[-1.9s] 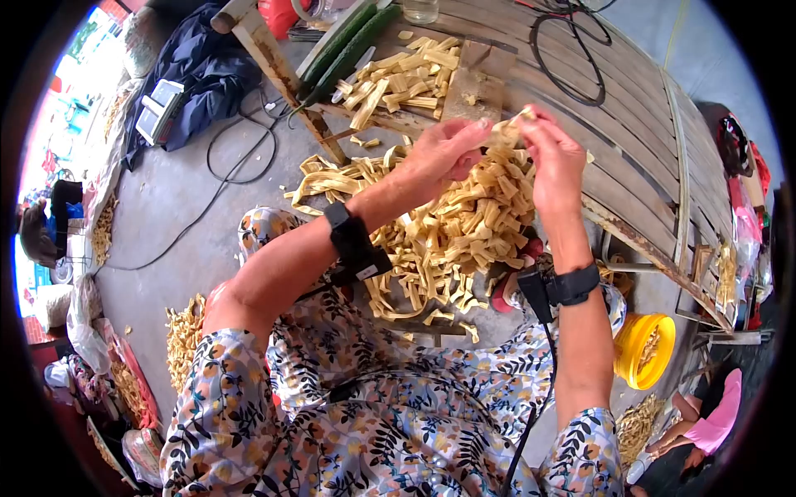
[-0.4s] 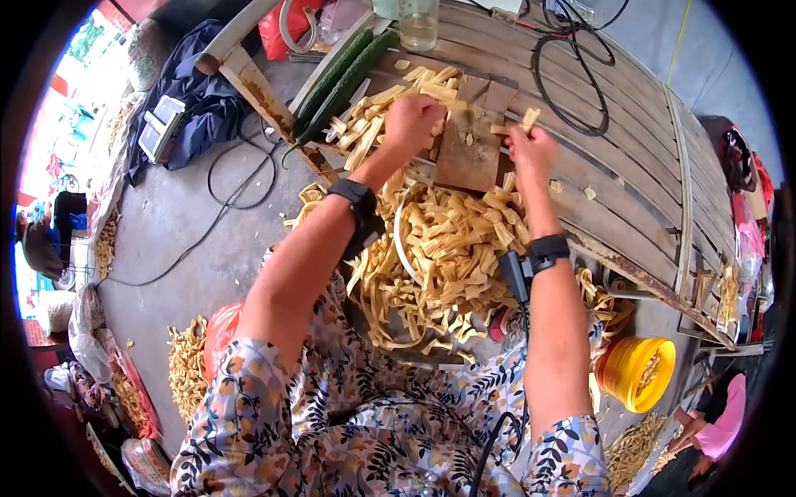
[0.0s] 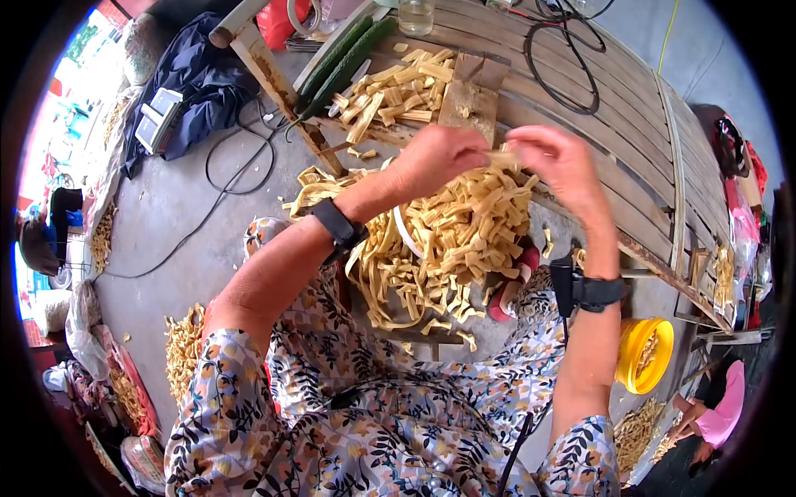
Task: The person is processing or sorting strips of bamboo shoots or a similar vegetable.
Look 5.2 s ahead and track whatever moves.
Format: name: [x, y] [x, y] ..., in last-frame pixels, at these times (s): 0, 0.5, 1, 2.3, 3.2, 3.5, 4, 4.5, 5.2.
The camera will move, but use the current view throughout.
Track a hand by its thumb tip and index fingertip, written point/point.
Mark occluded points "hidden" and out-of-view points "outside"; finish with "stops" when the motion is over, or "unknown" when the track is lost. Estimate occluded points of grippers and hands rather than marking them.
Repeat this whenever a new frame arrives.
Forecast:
long pale yellow tofu-skin strip: [500, 158] [487, 169] [488, 188] [471, 159] [479, 147] [479, 146] [477, 82] [476, 79] [464, 95]
left hand: [481, 161]/[480, 152] [456, 169]/[465, 157] [452, 176]/[459, 180] [466, 156]/[458, 149] [449, 153]/[450, 168] [450, 145]/[450, 166] [449, 82]/[448, 92] [454, 79]/[452, 87] [448, 100]/[451, 105]
right hand: [517, 151]/[515, 140] [493, 167]/[490, 178] [516, 198]/[512, 198] [468, 168]/[472, 166] [496, 143]/[494, 140] [489, 146]/[485, 142] [507, 79]/[509, 89] [505, 82]/[504, 92] [510, 127]/[515, 131]

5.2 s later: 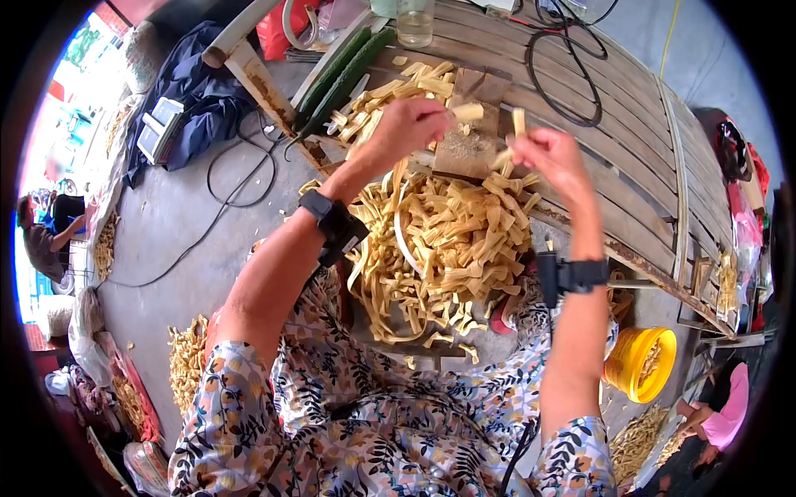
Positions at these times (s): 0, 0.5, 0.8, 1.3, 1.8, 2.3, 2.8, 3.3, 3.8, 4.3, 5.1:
long pale yellow tofu-skin strip: [463, 113] [484, 188] [484, 194] [470, 204] [480, 181] [477, 179] [484, 177] [478, 171] [473, 184] [477, 173] [480, 102]
left hand: [446, 119]/[450, 124] [467, 192]/[465, 182] [456, 205]/[463, 192] [438, 171]/[441, 197] [473, 186]/[481, 191] [474, 189]/[453, 195] [459, 183]/[460, 205] [452, 182]/[445, 203] [451, 189]/[448, 211] [450, 175]/[445, 197] [460, 101]/[456, 106]
right hand: [510, 146]/[516, 149] [502, 183]/[500, 185] [498, 180]/[496, 184] [472, 247]/[453, 240] [478, 185]/[487, 167] [476, 193]/[475, 185] [516, 162]/[518, 163] [472, 176]/[470, 170] [494, 159]/[491, 171] [522, 147]/[512, 158] [528, 101]/[520, 113]

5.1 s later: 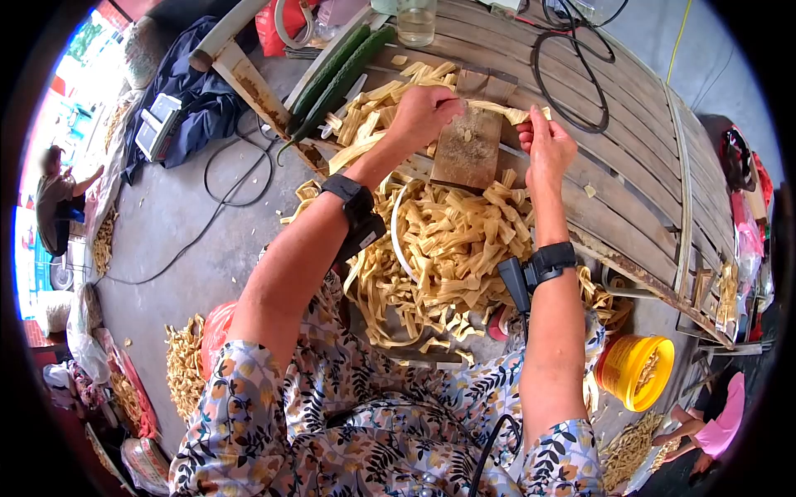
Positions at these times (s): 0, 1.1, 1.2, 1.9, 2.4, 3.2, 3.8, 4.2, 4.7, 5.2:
long pale yellow tofu-skin strip: [483, 107] [486, 185] [483, 190] [383, 151] [502, 186] [490, 174] [483, 176] [490, 178] [482, 181] [478, 158]
left hand: [462, 106]/[457, 111] [464, 195]/[471, 195] [460, 195]/[463, 198] [469, 220]/[456, 203] [476, 189]/[477, 202] [467, 164]/[481, 167] [471, 166]/[476, 179] [459, 182]/[462, 205] [459, 180]/[454, 205] [452, 158]/[458, 182]
right hand: [534, 107]/[525, 120] [521, 177]/[516, 166] [516, 184]/[510, 175] [495, 185]/[492, 196] [500, 156]/[475, 148] [484, 177]/[483, 170] [495, 171]/[494, 162] [520, 164]/[509, 160] [490, 177]/[487, 173] [495, 153]/[484, 150]

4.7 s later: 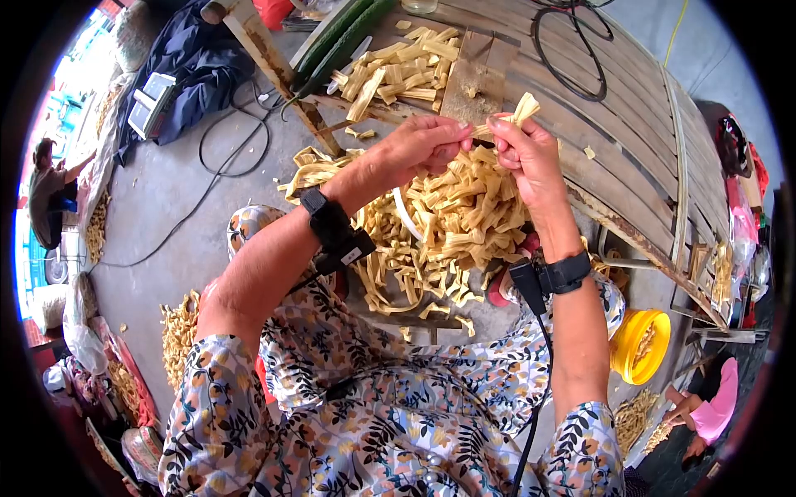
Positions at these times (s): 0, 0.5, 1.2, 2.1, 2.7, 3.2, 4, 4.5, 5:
long pale yellow tofu-skin strip: [490, 128] [486, 105] [486, 60] [430, 58] hidden hidden hidden hidden hidden
long pale yellow tofu-skin strip: hidden hidden hidden hidden hidden [358, 220] [447, 183] [481, 170] [472, 169]
left hand: [468, 126]/[464, 150] [461, 104]/[467, 128] [462, 54]/[462, 59] [424, 42]/[429, 43] [364, 212]/[360, 213] [360, 242]/[357, 243] [426, 189]/[440, 146] [459, 184]/[455, 169] [467, 173]/[483, 198]
right hand: [497, 124]/[494, 122] [503, 100]/[491, 99] [520, 62]/[516, 69] [534, 75]/[522, 88] [528, 151]/[520, 147] [518, 172]/[511, 171] [473, 190]/[467, 181] [494, 162]/[492, 169] [459, 175]/[456, 157]

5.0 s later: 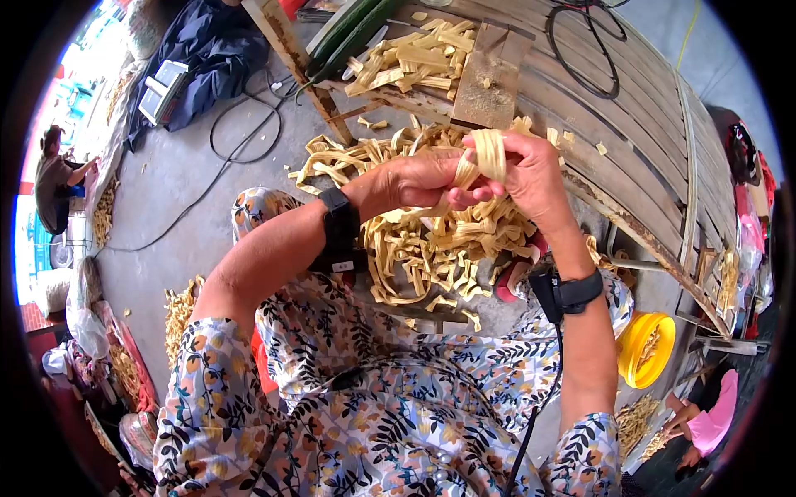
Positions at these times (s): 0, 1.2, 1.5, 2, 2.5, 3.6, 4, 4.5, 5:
long pale yellow tofu-skin strip: [486, 155] [521, 120] [512, 137] [503, 110] [508, 59] [516, 118] [518, 131] [526, 97] [518, 113]
left hand: [482, 158]/[496, 185] [498, 115]/[501, 133] [486, 136]/[491, 161] [478, 107]/[476, 127] [480, 59]/[474, 60] [509, 121]/[506, 109] [507, 133]/[506, 123] [493, 87]/[500, 100] [505, 116]/[513, 122]
right hand: [473, 160]/[471, 143] [547, 111]/[545, 106] [529, 123]/[523, 116] [513, 114]/[508, 108] [531, 59]/[530, 60] [528, 109]/[519, 109] [517, 112]/[511, 124] [529, 110]/[493, 107] [504, 122]/[505, 97]

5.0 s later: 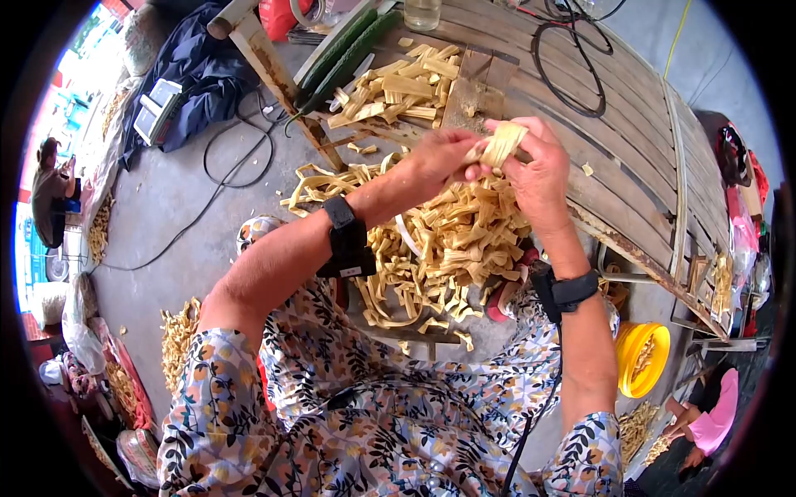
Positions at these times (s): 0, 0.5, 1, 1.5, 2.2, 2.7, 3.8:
long pale yellow tofu-skin strip: [500, 144] [488, 142] [510, 132] [506, 141] [499, 143] [498, 140] [485, 75]
left hand: [488, 148]/[496, 152] [491, 146]/[476, 135] [489, 140]/[491, 162] [485, 149]/[482, 173] [494, 155]/[485, 154] [491, 157]/[481, 153] [461, 71]/[454, 77]
right hand: [486, 155]/[487, 130] [486, 152]/[481, 143] [544, 123]/[539, 119] [502, 139]/[500, 134] [517, 124]/[513, 142] [509, 126]/[516, 148] [520, 77]/[516, 81]

